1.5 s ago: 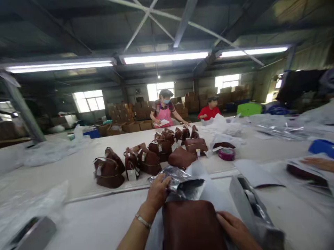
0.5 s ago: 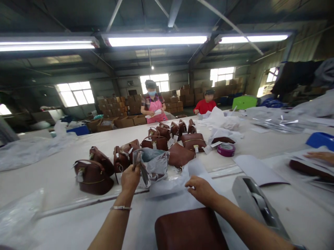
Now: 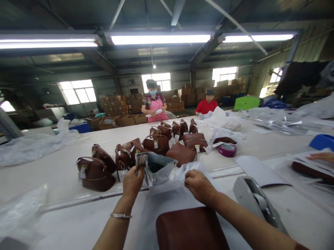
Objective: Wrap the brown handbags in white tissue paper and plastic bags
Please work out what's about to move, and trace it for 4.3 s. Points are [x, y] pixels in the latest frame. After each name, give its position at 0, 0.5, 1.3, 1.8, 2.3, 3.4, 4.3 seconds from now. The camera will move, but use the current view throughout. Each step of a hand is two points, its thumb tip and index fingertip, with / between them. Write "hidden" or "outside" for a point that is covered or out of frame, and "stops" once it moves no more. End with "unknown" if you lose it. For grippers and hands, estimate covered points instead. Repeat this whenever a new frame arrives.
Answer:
silver foil bag: [158, 169] [164, 195] [159, 170] [157, 158] [156, 155] stops
white tissue paper sheet: [180, 189] [220, 245] [189, 200] [189, 186] [210, 207] hidden outside
left hand: [142, 167]/[142, 172] [144, 182]/[145, 182] unknown
right hand: [186, 185]/[186, 189] outside [196, 232]/[196, 237] [197, 223]/[196, 228] [202, 234]/[192, 232] outside outside

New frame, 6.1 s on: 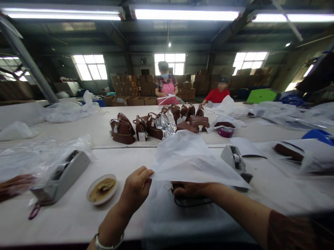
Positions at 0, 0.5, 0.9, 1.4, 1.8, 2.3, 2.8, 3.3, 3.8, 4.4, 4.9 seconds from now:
brown handbag: [190, 196] [189, 197] [186, 198] [194, 199] [186, 195] [180, 174] [181, 179] [181, 178] [182, 176] [186, 179] [187, 180]
white tissue paper sheet: [188, 165] [190, 166] [193, 169] [205, 166] [194, 166] [195, 157] [196, 159] [194, 156] stops
left hand: [148, 177]/[155, 175] [149, 175]/[154, 173] [154, 191]/[158, 189] [208, 185]/[209, 170] [191, 220]/[193, 211] [181, 205]/[189, 201] [193, 207]/[194, 202] [197, 196]/[192, 193] [196, 192]/[194, 189] [190, 195]/[190, 194] [201, 207]/[201, 197]
right hand: [176, 193]/[175, 188] [177, 190]/[177, 188] [192, 192]/[187, 185] [222, 211]/[210, 200] [219, 200]/[204, 183] [213, 186]/[203, 170] [216, 188]/[204, 174] [214, 187]/[204, 173] [215, 187]/[204, 172] [215, 192]/[205, 179] [214, 191]/[205, 178]

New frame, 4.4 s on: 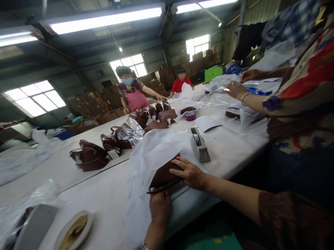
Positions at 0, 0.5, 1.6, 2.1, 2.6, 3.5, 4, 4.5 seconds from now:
brown handbag: [165, 176] [164, 177] [173, 178] [172, 177] [172, 181] [173, 188] stops
white tissue paper sheet: [157, 154] [157, 154] [156, 157] [160, 154] [161, 160] [156, 166] [154, 163] [153, 163]
left hand: [164, 191]/[166, 190] [174, 197]/[173, 188] [160, 191]/[159, 177] [150, 174]/[157, 170] [147, 186]/[153, 181] [136, 181]/[137, 179] [136, 166]/[138, 166] [121, 172]/[116, 171]

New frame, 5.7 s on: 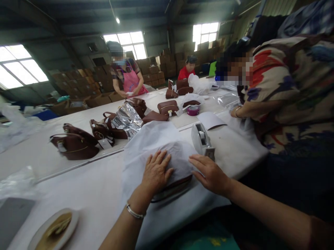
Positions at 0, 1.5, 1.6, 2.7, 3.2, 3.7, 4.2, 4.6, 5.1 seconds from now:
white tissue paper sheet: [164, 160] [167, 166] [167, 166] [167, 167] [166, 166] [170, 172] [163, 172] [165, 175] [164, 177]
right hand: [193, 172]/[187, 162] [218, 209]/[211, 209] [219, 211]/[213, 208] [233, 201]/[226, 201] [234, 198]/[223, 198] [219, 172]/[218, 172] [209, 206]/[194, 204] [189, 212]/[181, 209] [174, 172]/[172, 174]

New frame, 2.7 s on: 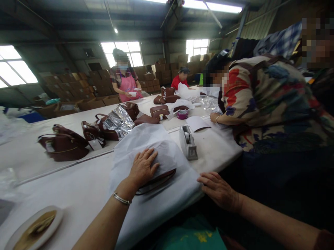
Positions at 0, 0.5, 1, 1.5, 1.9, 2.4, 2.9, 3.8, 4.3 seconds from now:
white tissue paper sheet: [152, 163] [152, 162] [155, 167] [149, 168] [150, 170] [149, 172] [143, 165] [138, 164] [141, 166]
left hand: [157, 164]/[158, 152] [157, 164]/[158, 152] [157, 164]/[157, 153] [157, 165]/[157, 153] [157, 166]/[157, 154] [155, 166]/[157, 155] [142, 177]/[143, 167] [107, 181]/[109, 177] [159, 186]/[157, 169]
right hand: [207, 190]/[203, 191] [210, 189]/[200, 190] [196, 164]/[195, 165] [186, 194]/[173, 193] [168, 199]/[162, 198] [157, 166]/[156, 168] [159, 162]/[159, 165] stops

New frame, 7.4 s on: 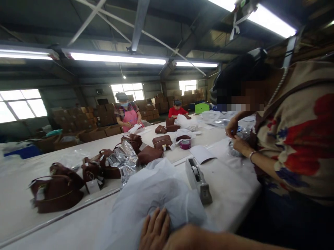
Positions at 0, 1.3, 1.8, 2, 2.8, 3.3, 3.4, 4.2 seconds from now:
white tissue paper sheet: [157, 201] [158, 200] [153, 210] [154, 210] [151, 213] [151, 210] stops
piece of clear tape: hidden [206, 192] [210, 202] [184, 208] [161, 202] [168, 198] [167, 198] [165, 200]
left hand: [162, 235]/[170, 215] [158, 236]/[170, 215] [166, 240]/[171, 217] [165, 239]/[171, 216] [166, 235]/[171, 214] [163, 233]/[170, 215] [163, 234]/[170, 215] [167, 230]/[169, 215]
right hand: [187, 214]/[179, 207] [206, 191]/[209, 196] [207, 198]/[212, 204] [186, 206]/[188, 212] [170, 205]/[169, 202] [174, 196]/[170, 199] [172, 196]/[170, 199] [171, 200]/[169, 195]

